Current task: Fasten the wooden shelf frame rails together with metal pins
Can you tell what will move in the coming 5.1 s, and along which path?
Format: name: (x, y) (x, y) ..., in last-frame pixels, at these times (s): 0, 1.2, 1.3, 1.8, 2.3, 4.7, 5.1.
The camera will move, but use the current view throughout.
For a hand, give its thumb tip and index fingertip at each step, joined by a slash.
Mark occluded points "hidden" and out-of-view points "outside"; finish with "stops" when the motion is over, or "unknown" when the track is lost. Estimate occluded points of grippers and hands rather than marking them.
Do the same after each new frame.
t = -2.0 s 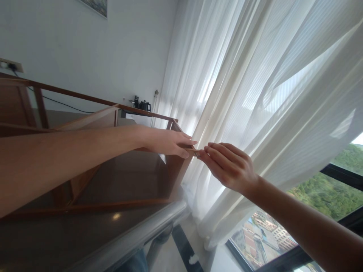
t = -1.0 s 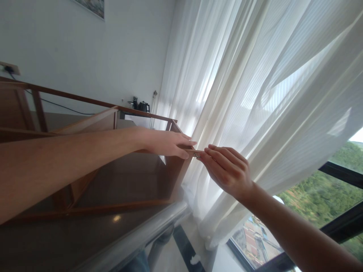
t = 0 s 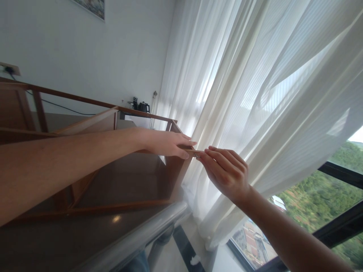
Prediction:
right hand: (203, 161)/(199, 157) (203, 160)/(196, 160) (203, 161)/(197, 161) (201, 159)/(198, 160) (203, 160)/(199, 157) (209, 171)/(206, 165) (202, 160)/(200, 158)

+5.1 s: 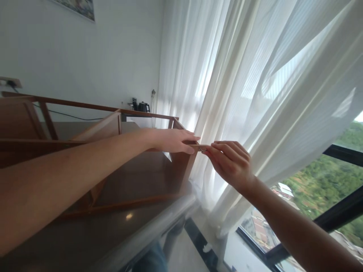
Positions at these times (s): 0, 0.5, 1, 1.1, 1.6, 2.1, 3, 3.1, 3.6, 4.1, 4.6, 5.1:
wooden shelf frame: (99, 166) (99, 166) (99, 166) (99, 166) (99, 166) (99, 166) (99, 166) (99, 166) (99, 166) (99, 166) (121, 156) (125, 155)
small metal hex key: (201, 150) (202, 150) (201, 150) (201, 150) (202, 150) (202, 151) (207, 183) (203, 197) (189, 200) (187, 198) (185, 196) (185, 201)
right hand: (208, 153)/(205, 151) (208, 153)/(207, 152) (208, 153)/(206, 151) (209, 154)/(206, 151) (208, 154)/(206, 151) (207, 154)/(206, 151) (213, 188)/(208, 186) (209, 202)/(204, 199) (193, 205)/(189, 202) (190, 202)/(187, 199) (189, 202)/(186, 200) (185, 205)/(185, 207)

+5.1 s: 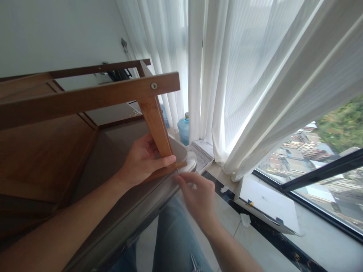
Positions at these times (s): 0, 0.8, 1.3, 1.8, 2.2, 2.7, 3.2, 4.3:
wooden shelf frame: (78, 138) (55, 136) (51, 136) (52, 137) (52, 138) (49, 137) stops
small metal hex key: (178, 173) (175, 170) (174, 170) (176, 172) (177, 175) (176, 171) (177, 172) (165, 174)
left hand: (177, 158)/(171, 143) (174, 157)/(165, 142) (175, 159)/(168, 138) (173, 159)/(166, 141) (173, 158)/(164, 140) (172, 161)/(164, 142) (172, 160)/(164, 143) (170, 158)/(162, 142)
right hand: (178, 177)/(177, 179) (179, 184)/(172, 179) (182, 175)/(188, 163) (181, 175)/(184, 168) (174, 181)/(171, 190) (172, 173)/(174, 191) (180, 173)/(189, 166) (163, 178)/(175, 186)

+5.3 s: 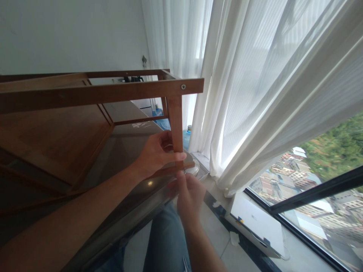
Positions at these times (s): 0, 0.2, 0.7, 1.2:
wooden shelf frame: (93, 129) (91, 130) (89, 131) (102, 134)
small metal hex key: (183, 170) (184, 169) (184, 177) (186, 177)
right hand: (180, 172)/(173, 185) (182, 169)/(174, 181) (188, 179)/(185, 181) (188, 184)/(189, 183)

